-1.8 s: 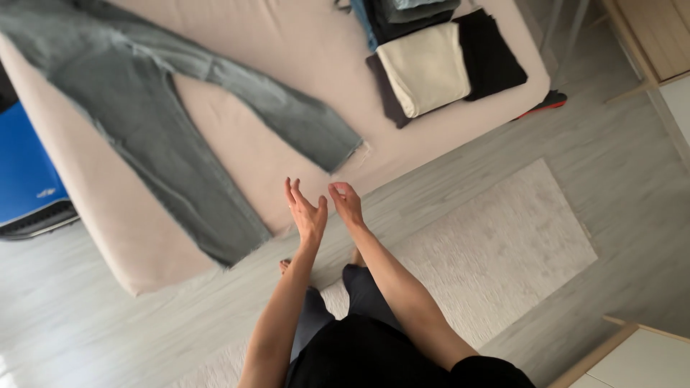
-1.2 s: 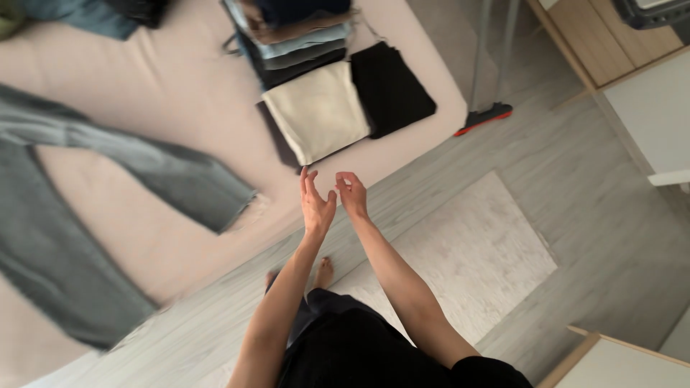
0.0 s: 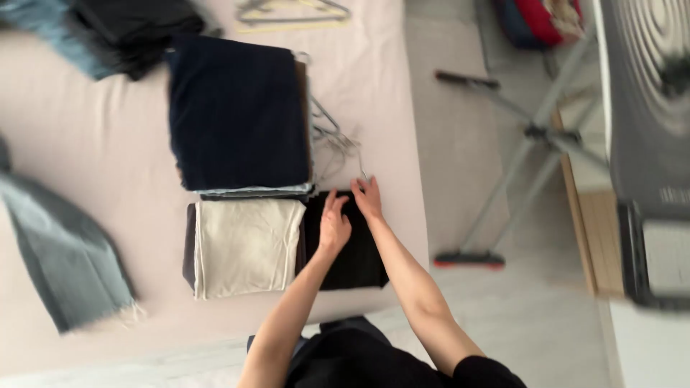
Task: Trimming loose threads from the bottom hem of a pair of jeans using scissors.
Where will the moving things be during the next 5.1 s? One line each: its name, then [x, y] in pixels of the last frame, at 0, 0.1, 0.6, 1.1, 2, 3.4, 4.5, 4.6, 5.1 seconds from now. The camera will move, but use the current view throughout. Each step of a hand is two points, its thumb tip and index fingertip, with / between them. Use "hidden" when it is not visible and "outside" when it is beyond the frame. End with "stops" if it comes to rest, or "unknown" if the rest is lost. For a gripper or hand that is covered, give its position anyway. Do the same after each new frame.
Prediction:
small metal scissors: [362, 172] [359, 171] [365, 166] [249, 205] outside outside outside outside outside
left hand: [344, 220]/[346, 198] [342, 215]/[345, 195] [325, 212]/[325, 198] [215, 233]/[228, 231] outside outside outside outside outside
right hand: [352, 182]/[360, 179] [350, 181]/[354, 181] [364, 177]/[359, 172] [252, 217]/[246, 209] outside outside outside outside outside

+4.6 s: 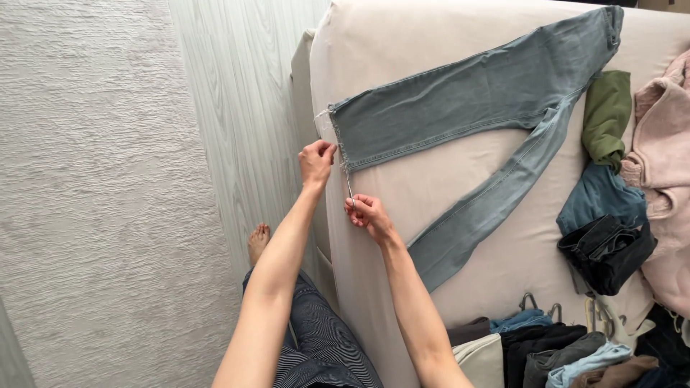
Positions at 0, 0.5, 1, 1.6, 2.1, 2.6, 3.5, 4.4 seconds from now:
small metal scissors: [350, 193] [354, 172] [353, 184] [355, 193] [360, 178] [355, 159] [353, 154] [378, 205]
grey-blue jeans with frayed hems: [509, 124] [509, 124] [509, 124] [526, 134] [534, 151] stops
left hand: [333, 145]/[332, 146] [338, 149]/[338, 151] [329, 146]/[329, 151] [348, 156]/[343, 133] [341, 147]/[342, 151] [342, 149]/[344, 152] [339, 151]/[341, 155] [371, 187]/[362, 189]
right hand: [350, 199]/[351, 207] [355, 175]/[355, 190] [352, 190]/[356, 201] [355, 199]/[354, 211] [361, 185]/[359, 199] [353, 165]/[354, 177] [354, 158]/[356, 173] [378, 216]/[369, 222]

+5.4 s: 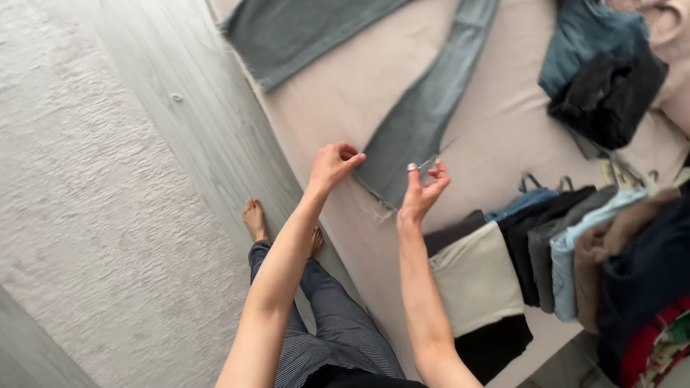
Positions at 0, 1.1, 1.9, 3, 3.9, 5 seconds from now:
small metal scissors: [429, 162] [397, 165] [341, 174] [334, 178] [313, 161] [298, 140]
grey-blue jeans with frayed hems: [394, 65] [399, 73] outside stops
bunch of loose white threads: [377, 212] hidden [302, 162] [291, 144] [292, 138] [281, 136]
left hand: [362, 157]/[353, 152] [311, 155]/[309, 161] [288, 158]/[292, 166] [310, 152]/[305, 153] [298, 146]/[297, 164] [289, 146]/[288, 166]
right hand: [412, 167]/[437, 163] [384, 179]/[395, 180] [342, 189]/[341, 190] [339, 190]/[340, 204] [313, 164]/[324, 175] [297, 144]/[308, 159]

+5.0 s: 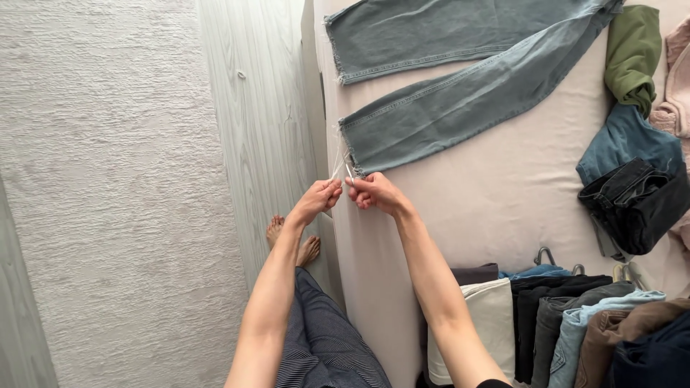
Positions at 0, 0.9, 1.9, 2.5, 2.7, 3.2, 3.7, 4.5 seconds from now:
small metal scissors: [350, 175] [351, 165] [347, 150] [346, 158] [350, 153] [341, 164] [341, 147] [340, 158]
bunch of loose white threads: [337, 167] [334, 157] [327, 158] [304, 168] [305, 158] [314, 130] [312, 134] [310, 124]
left hand: [340, 178]/[334, 196] [332, 165]/[331, 185] [326, 167]/[325, 187] [307, 162]/[308, 184] [315, 159]/[322, 168] [327, 137]/[327, 135] [322, 139]/[325, 147] [324, 128]/[322, 130]
right hand: [349, 178]/[354, 194] [350, 172]/[354, 186] [345, 159]/[348, 171] [344, 165]/[348, 184] [348, 157]/[352, 175] [340, 173]/[345, 186] [338, 156]/[344, 171] [338, 164]/[342, 181]

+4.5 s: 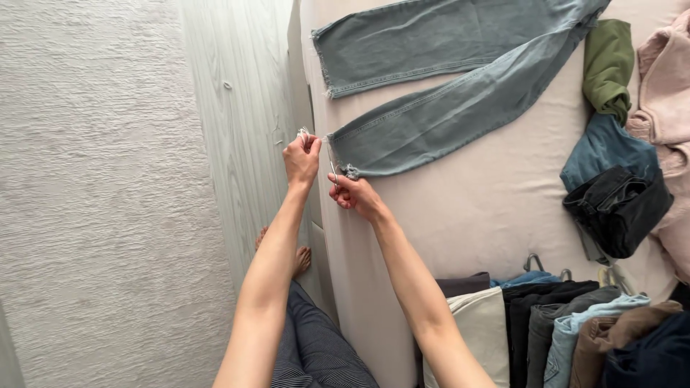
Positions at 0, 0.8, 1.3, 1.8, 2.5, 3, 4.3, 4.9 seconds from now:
small metal scissors: [333, 168] [333, 198] [372, 171] [358, 200] [344, 201] [367, 200] [358, 198] [354, 210]
bunch of loose white threads: [304, 134] [265, 161] [293, 144] stops
left hand: [318, 138]/[317, 140] [293, 167]/[277, 151] [360, 166]/[351, 188] [334, 175]/[335, 185] [324, 176]/[327, 184] [351, 180]/[352, 189] [348, 185]/[351, 193] [322, 191]/[312, 181]
right hand: [331, 175]/[335, 191] [330, 203]/[332, 217] [372, 179]/[365, 193] [359, 207]/[356, 222] [343, 208]/[347, 220] [370, 207]/[367, 223] [360, 209]/[367, 219] [349, 219]/[350, 227]

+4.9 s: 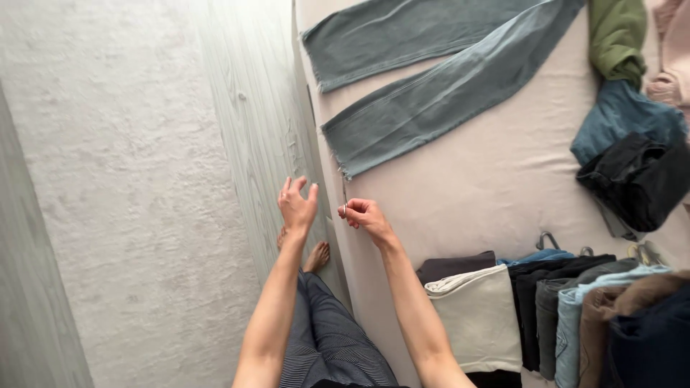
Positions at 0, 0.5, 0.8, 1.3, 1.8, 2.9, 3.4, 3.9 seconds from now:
small metal scissors: [345, 199] [388, 240] [413, 297] outside outside hidden hidden hidden
left hand: [314, 186]/[304, 178] [363, 227]/[361, 217] [417, 317]/[415, 310] outside outside outside [395, 275]/[410, 267] [346, 179]/[360, 173]
right hand: [341, 209]/[344, 217] [376, 251]/[382, 257] [395, 305]/[396, 310] outside outside outside [411, 278]/[410, 273] [363, 180]/[365, 178]

